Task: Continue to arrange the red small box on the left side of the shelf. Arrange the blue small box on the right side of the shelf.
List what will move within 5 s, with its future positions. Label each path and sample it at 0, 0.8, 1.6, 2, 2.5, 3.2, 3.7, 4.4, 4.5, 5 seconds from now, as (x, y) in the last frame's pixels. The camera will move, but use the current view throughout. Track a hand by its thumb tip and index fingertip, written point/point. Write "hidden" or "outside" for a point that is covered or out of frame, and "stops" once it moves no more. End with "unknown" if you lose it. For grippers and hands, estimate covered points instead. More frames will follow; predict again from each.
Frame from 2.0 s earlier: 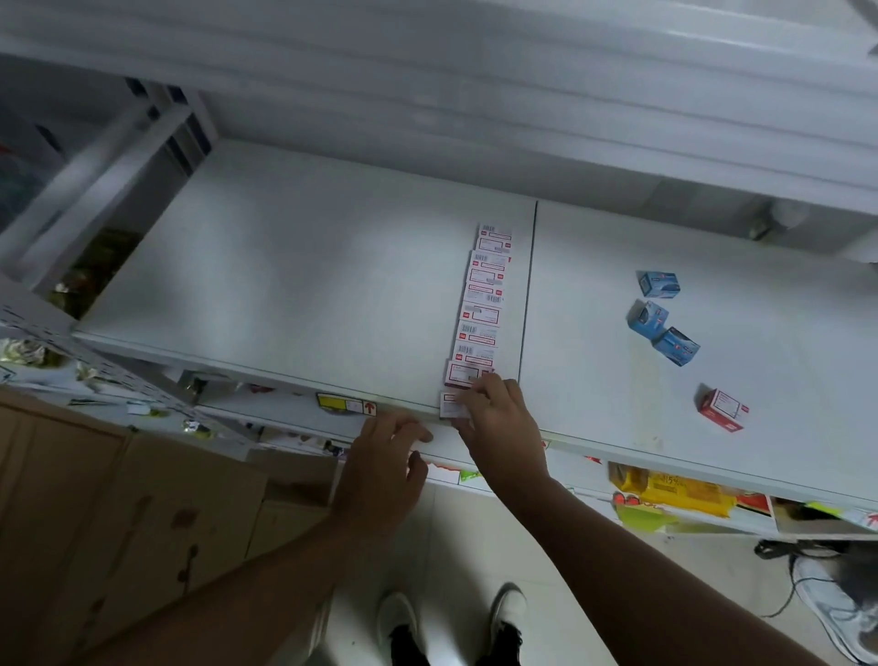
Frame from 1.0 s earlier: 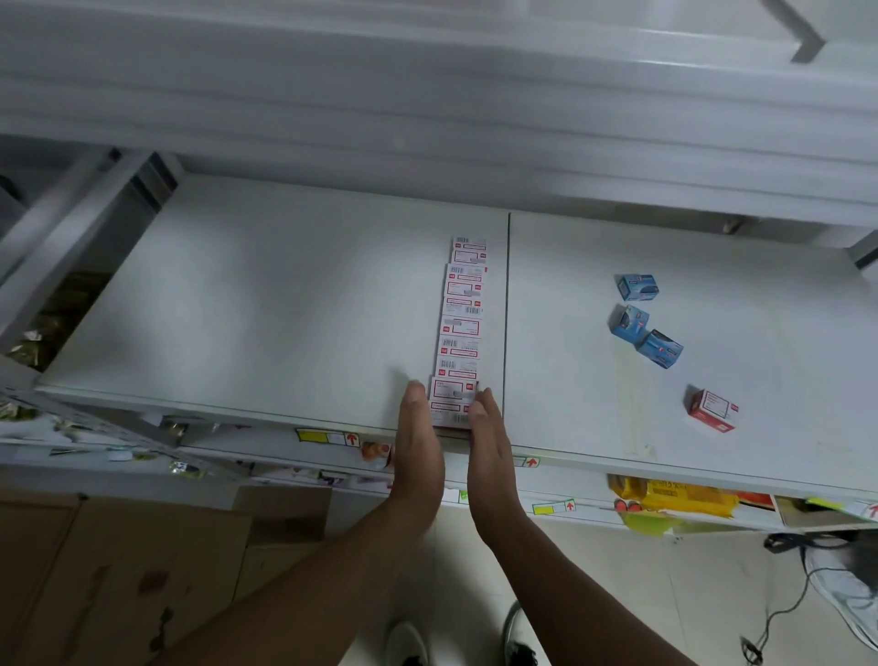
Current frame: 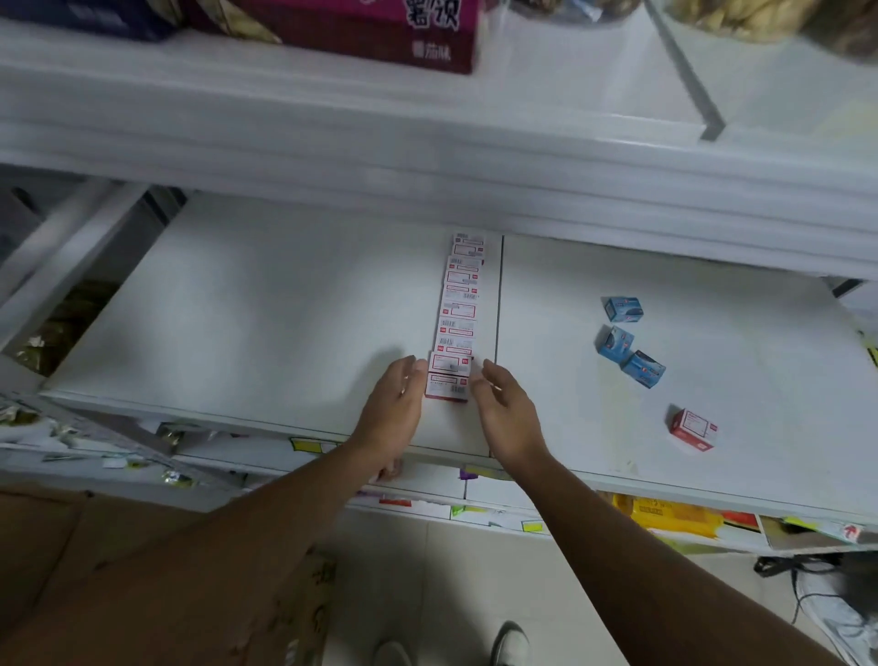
left hand: (423, 361)/(428, 362) (496, 401)/(471, 360) (824, 642)/(743, 549) outside/(848, 578) outside/(782, 598) (836, 599)/(781, 524) (788, 551)/(746, 495) (663, 467)/(658, 433) (657, 458)/(651, 425) (641, 396)/(653, 369)
right hand: (477, 372)/(476, 361) (528, 409)/(544, 365) outside outside outside outside (858, 556)/(827, 489) (732, 463)/(729, 428) (711, 452)/(710, 415) (714, 448)/(708, 424)

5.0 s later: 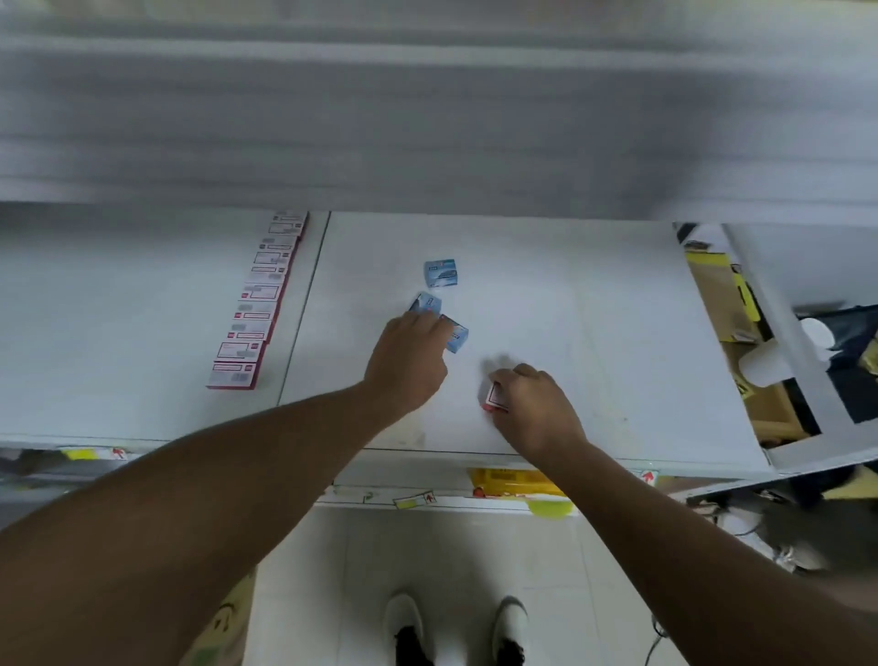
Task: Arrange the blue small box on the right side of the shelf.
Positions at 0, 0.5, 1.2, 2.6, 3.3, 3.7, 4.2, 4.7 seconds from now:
small red box with white label: (494, 395) (536, 405) (433, 409) (380, 437) (307, 399) (296, 397) (306, 387) (322, 349)
small blue box: (454, 335) (456, 347) (312, 457) (329, 354) (306, 355) (306, 355) (306, 355) (322, 326)
left hand: (427, 362)/(442, 332) (433, 364)/(451, 338) (304, 482)/(307, 433) (321, 363)/(330, 337) (253, 431)/(248, 392) (260, 433)/(251, 398) (267, 377)/(306, 375) (278, 320)/(324, 340)
right hand: (495, 408)/(496, 383) (536, 419)/(532, 388) (435, 430)/(416, 386) (380, 448)/(372, 412) (308, 412)/(301, 381) (307, 395)/(327, 368) (314, 370)/(320, 371) (328, 337)/(315, 338)

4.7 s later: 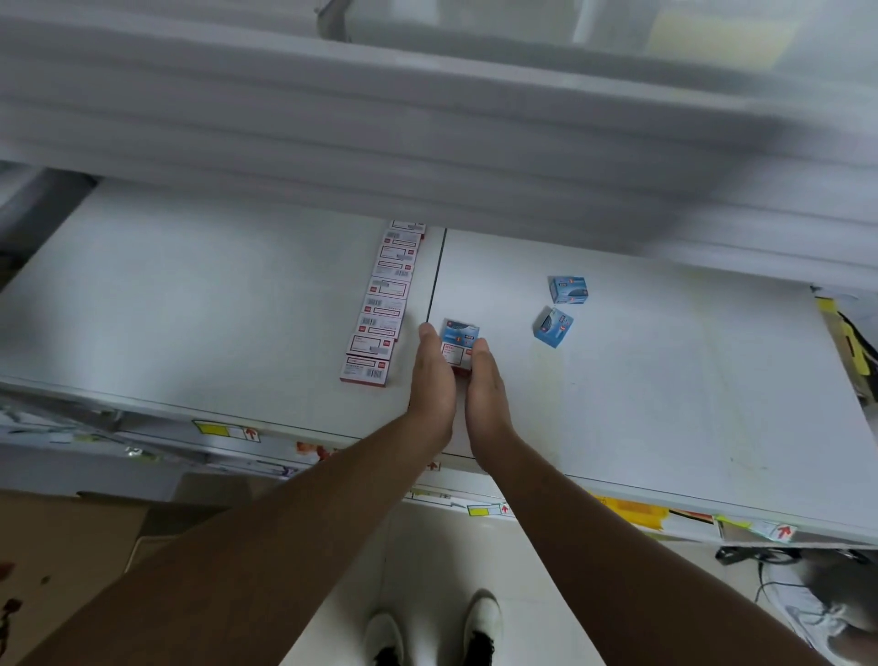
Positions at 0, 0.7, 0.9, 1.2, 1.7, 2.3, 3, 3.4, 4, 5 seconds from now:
left hand: (432, 324)/(454, 345) (427, 361)/(415, 336) (440, 389)/(434, 343) (492, 412)/(488, 350) (578, 486)/(556, 412) outside/(664, 595) (671, 566)/(642, 486) (644, 512)/(618, 449) (633, 434)/(604, 383) (563, 351)/(548, 337)
right hand: (480, 347)/(456, 344) (496, 359)/(499, 353) (487, 389)/(509, 355) (509, 426)/(532, 372) (667, 534)/(682, 438) outside/(822, 636) (776, 628)/(769, 518) (733, 561)/(724, 468) (708, 434)/(685, 374) (621, 346)/(614, 315)

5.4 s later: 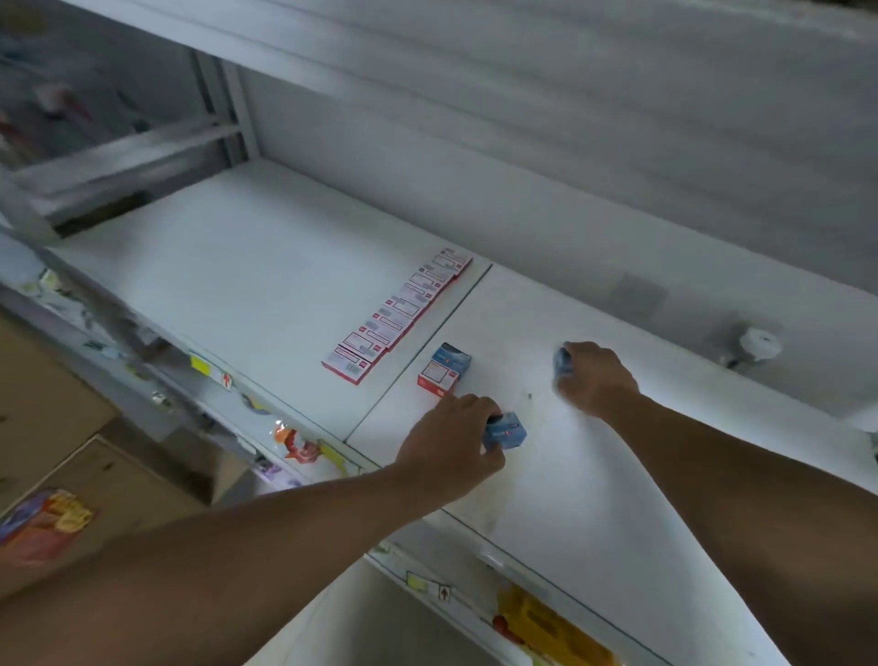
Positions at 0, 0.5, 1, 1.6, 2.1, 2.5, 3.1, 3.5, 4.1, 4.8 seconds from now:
small blue box: (503, 431) (457, 420) (397, 457) outside (114, 630) (144, 574) (304, 453) (386, 422) (416, 404) (413, 399)
small blue box: (564, 361) (579, 390) (512, 457) (387, 637) (338, 612) (344, 635) (416, 516) (442, 534) (423, 505) (395, 439)
left hand: (500, 438)/(496, 414) (451, 433)/(450, 397) (388, 482)/(390, 424) outside/(185, 643) (109, 651)/(135, 546) (139, 599)/(170, 521) (288, 459)/(311, 418) (374, 435)/(394, 399) (387, 418)/(412, 385) (300, 481)/(318, 441)
right hand: (566, 380)/(564, 375) (570, 406)/(574, 381) (496, 487)/(497, 430) outside/(395, 635) outside/(324, 573) outside/(332, 603) (398, 539)/(407, 487) (431, 553)/(435, 517) (411, 517)/(425, 482) (381, 450)/(403, 416)

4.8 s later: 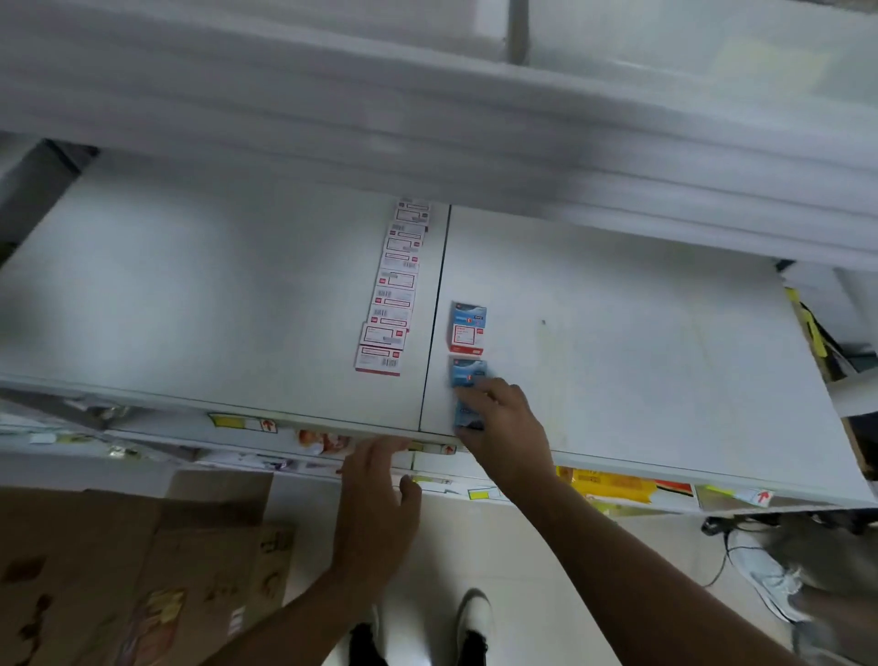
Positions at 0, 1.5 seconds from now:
small red box with white label: (465, 339) (466, 319)
small blue box: (468, 372) (464, 340)
small blue box: (468, 412) (464, 362)
left hand: (409, 483)/(411, 445) (440, 349)/(457, 346)
right hand: (462, 426)/(465, 390) (492, 351)/(474, 347)

